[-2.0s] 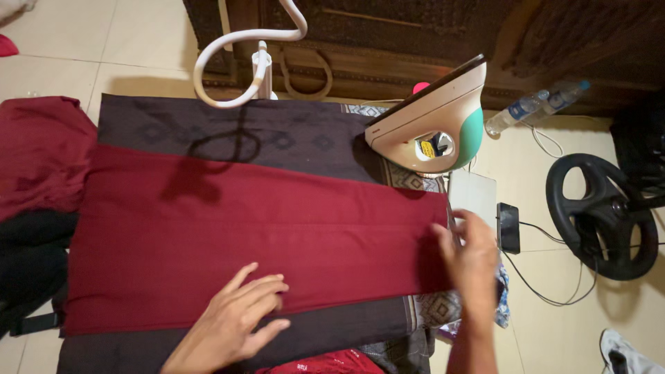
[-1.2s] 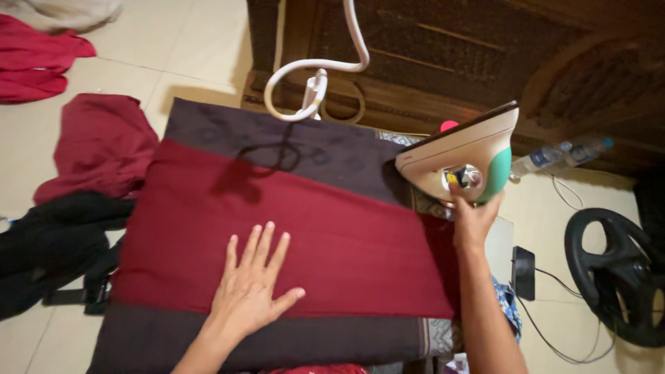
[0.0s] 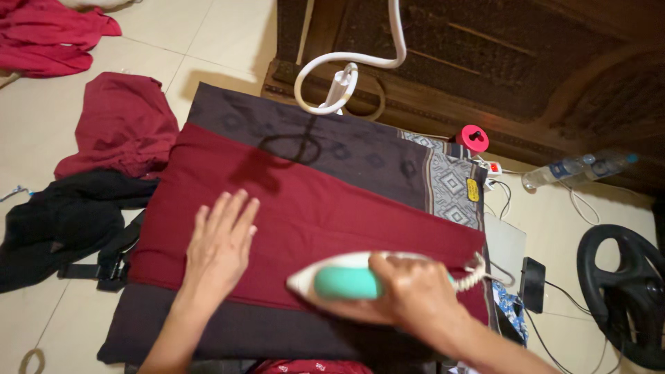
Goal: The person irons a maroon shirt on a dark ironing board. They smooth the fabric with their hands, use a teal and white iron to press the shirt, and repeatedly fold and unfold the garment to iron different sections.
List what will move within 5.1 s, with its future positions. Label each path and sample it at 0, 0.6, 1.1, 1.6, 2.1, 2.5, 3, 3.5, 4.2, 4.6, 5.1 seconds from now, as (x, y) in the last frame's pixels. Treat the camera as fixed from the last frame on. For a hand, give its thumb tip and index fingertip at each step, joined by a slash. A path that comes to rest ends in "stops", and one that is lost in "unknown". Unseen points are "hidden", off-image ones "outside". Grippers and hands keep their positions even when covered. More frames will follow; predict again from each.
teal and white iron: (369, 287) (358, 288) (438, 269) (444, 235) (323, 188) (306, 263) (343, 196) (427, 259) (313, 252) (408, 218) (437, 284)
left hand: (253, 230)/(251, 203) (223, 233)/(213, 201) (221, 232)/(211, 200) (221, 228)/(210, 198) (197, 241)/(187, 203) (178, 246)/(175, 209) (181, 247)/(181, 211) (218, 254)/(215, 217) (188, 263)/(194, 232) (207, 260)/(210, 232) (262, 306)/(256, 235)
right hand: (353, 288)/(385, 267) (329, 297)/(369, 273) (439, 271)/(460, 251) (429, 229)/(454, 215) (302, 179)/(333, 161) (274, 273)/(315, 238) (324, 184)/(353, 161) (430, 254)/(441, 229) (295, 259)/(324, 228) (397, 207)/(425, 190) (433, 285)/(463, 268)

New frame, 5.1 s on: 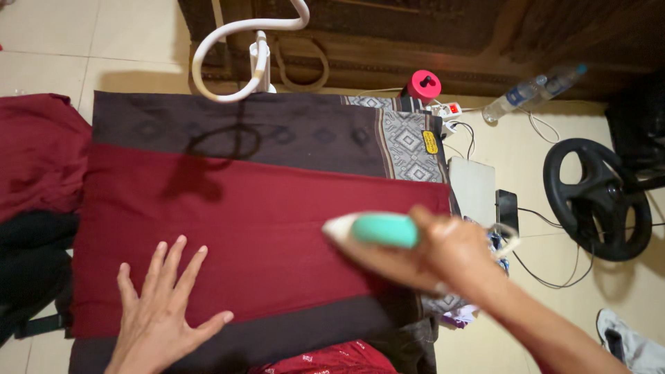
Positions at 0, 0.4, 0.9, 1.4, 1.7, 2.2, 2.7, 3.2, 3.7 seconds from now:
teal and white iron: (393, 249) (402, 236) (233, 189) (355, 282) (447, 226) (449, 90) (437, 117) stops
maroon garment (trousers): (258, 234) (258, 234) (258, 234) (258, 234) (258, 234) (273, 235) (277, 246) (289, 241) (292, 237)
left hand: (228, 314)/(199, 246) (225, 323)/(200, 280) (211, 319)/(199, 314) (169, 295)/(162, 282) (188, 275)/(178, 253) (206, 179)/(219, 148) (212, 173)/(213, 168) (189, 183)/(186, 173) (176, 185)/(175, 163)
right hand: (394, 249)/(421, 224) (406, 221)/(417, 196) (221, 179)/(244, 145) (351, 290)/(382, 254) (441, 204)/(465, 189) (454, 101)/(463, 102) (441, 151)/(474, 141) (410, 194)/(416, 187) (411, 197)/(423, 187)

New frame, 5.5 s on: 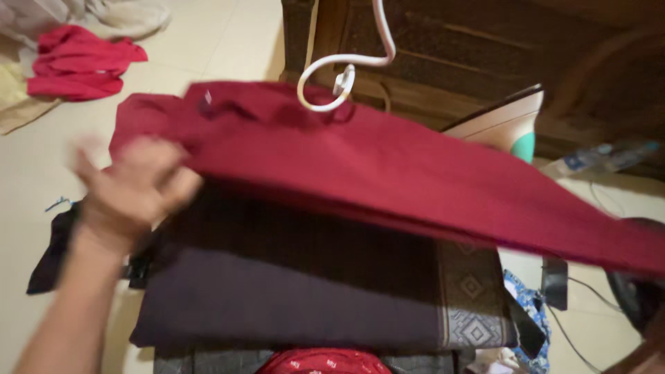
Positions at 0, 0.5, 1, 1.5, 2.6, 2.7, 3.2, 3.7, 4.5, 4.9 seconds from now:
teal and white iron: (501, 127) (501, 127) (501, 127) (501, 127) (389, 212) (363, 214) (341, 208) (367, 165) (345, 183) (336, 216)
maroon garment (trousers): (384, 171) (360, 201) (334, 207) (329, 199) (333, 200) (324, 197) (324, 190) (319, 201) (304, 194) (313, 169)
left hand: (177, 175)/(186, 175) (216, 225)/(232, 213) (194, 241)/(188, 200) (165, 220)/(180, 180) (231, 111)/(206, 95) (228, 114)/(200, 97) (215, 174)/(180, 161) (231, 199)/(219, 171) (258, 259)/(267, 248) (246, 175)/(232, 157)
right hand: (643, 279)/(657, 274) (585, 319)/(593, 315) (475, 250)/(480, 237) (397, 221)/(424, 190) (407, 215)/(417, 188) (370, 218)/(381, 192) (337, 211)/(347, 183) (350, 158)/(372, 130) (339, 190)/(360, 166) (325, 227)/(344, 200)

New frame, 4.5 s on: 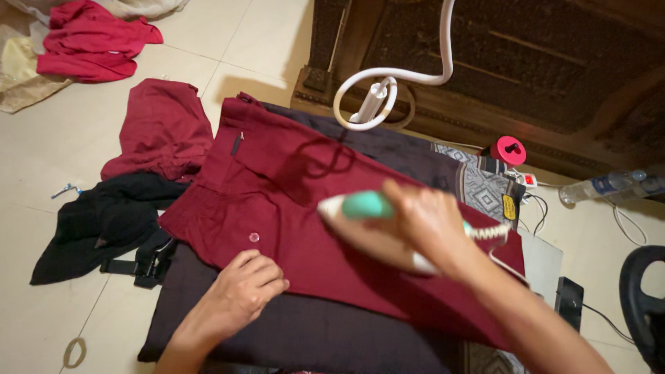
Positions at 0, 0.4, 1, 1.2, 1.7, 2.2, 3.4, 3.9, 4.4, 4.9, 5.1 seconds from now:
teal and white iron: (382, 231) (373, 270) (353, 265) (353, 223) (334, 228) (414, 298) (386, 196) (401, 279) (369, 267) (344, 256) (345, 226)
maroon garment (trousers): (332, 234) (351, 219) (351, 219) (359, 223) (359, 231) (340, 225) (346, 226) (346, 221) (343, 213) stops
left hand: (275, 294)/(285, 284) (267, 201)/(254, 180) (245, 173)/(213, 148) (235, 178)/(206, 170) (232, 167)/(217, 164) (226, 166)/(209, 159) (236, 135)/(228, 141) (244, 172)/(226, 144) (239, 153)/(230, 140) (232, 144)/(221, 148) (229, 138)/(232, 140)
right hand: (368, 227)/(392, 202) (351, 268)/(374, 240) (315, 262)/(351, 235) (324, 214)/(348, 190) (308, 222)/(329, 192) (400, 296)/(414, 267) (365, 183)/(392, 156) (380, 281)/(410, 264) (335, 265)/(367, 238) (311, 246)/(345, 225) (316, 221)/(339, 195)

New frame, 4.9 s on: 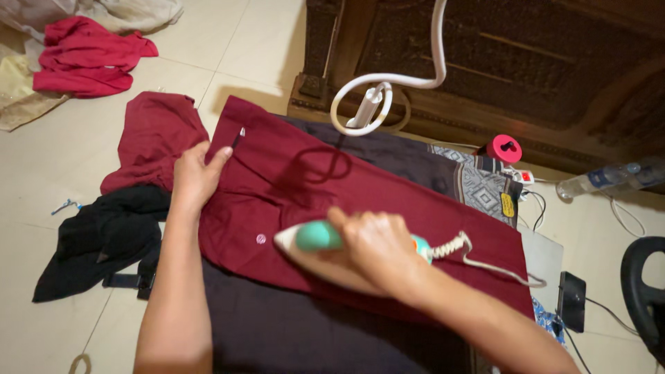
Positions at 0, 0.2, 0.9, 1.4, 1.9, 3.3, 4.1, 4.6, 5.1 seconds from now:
teal and white iron: (345, 255) (343, 226) (402, 299) (463, 262) (523, 255) (563, 175) (563, 181) stops
maroon garment (trousers): (343, 213) (342, 213) (347, 219) (340, 222) (340, 222) (355, 232) (364, 260) (360, 259) (366, 266)
left hand: (228, 148)/(218, 153) (226, 142)/(228, 144) (230, 143)/(214, 147) (311, 209)/(311, 176) (304, 204)/(304, 172) (298, 173)/(303, 146) (283, 202)/(298, 195) (273, 196)/(288, 185) (225, 173)/(227, 171)
right hand: (312, 245)/(344, 223) (316, 221)/(338, 194) (383, 303)/(401, 277) (425, 246)/(444, 223) (479, 233)/(506, 209) (532, 189)/(586, 175) (483, 258)/(498, 237) (493, 251)/(505, 245) (543, 286)/(541, 271)

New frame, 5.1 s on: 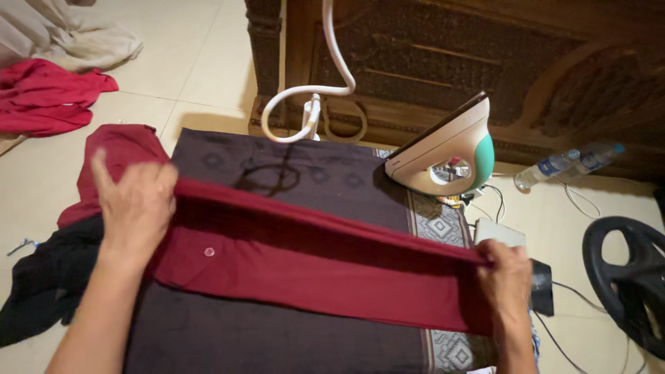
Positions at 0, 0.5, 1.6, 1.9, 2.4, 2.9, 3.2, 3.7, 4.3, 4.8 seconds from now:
teal and white iron: (445, 152) (445, 152) (445, 152) (445, 152) (445, 152) (445, 152) (445, 152) (445, 152) (460, 111) (360, 230)
maroon garment (trousers): (317, 260) (346, 171) (313, 222) (298, 228) stops
left hand: (167, 183)/(169, 181) (142, 151)/(153, 138) (142, 264)/(148, 238) (245, 294)/(253, 270) (262, 283)/(267, 275) (252, 289)/(264, 282) (264, 293)/(264, 284) (306, 227)/(292, 184) (297, 220)/(281, 180) (260, 197)/(247, 167)
right hand: (485, 259)/(481, 245) (573, 245)/(579, 232) (506, 323)/(509, 303) (435, 302)/(439, 286) (386, 313)/(386, 293) (392, 311)/(391, 302) (385, 319)/(386, 311) (384, 252)/(416, 214) (490, 133)/(502, 125) (375, 233)/(392, 210)

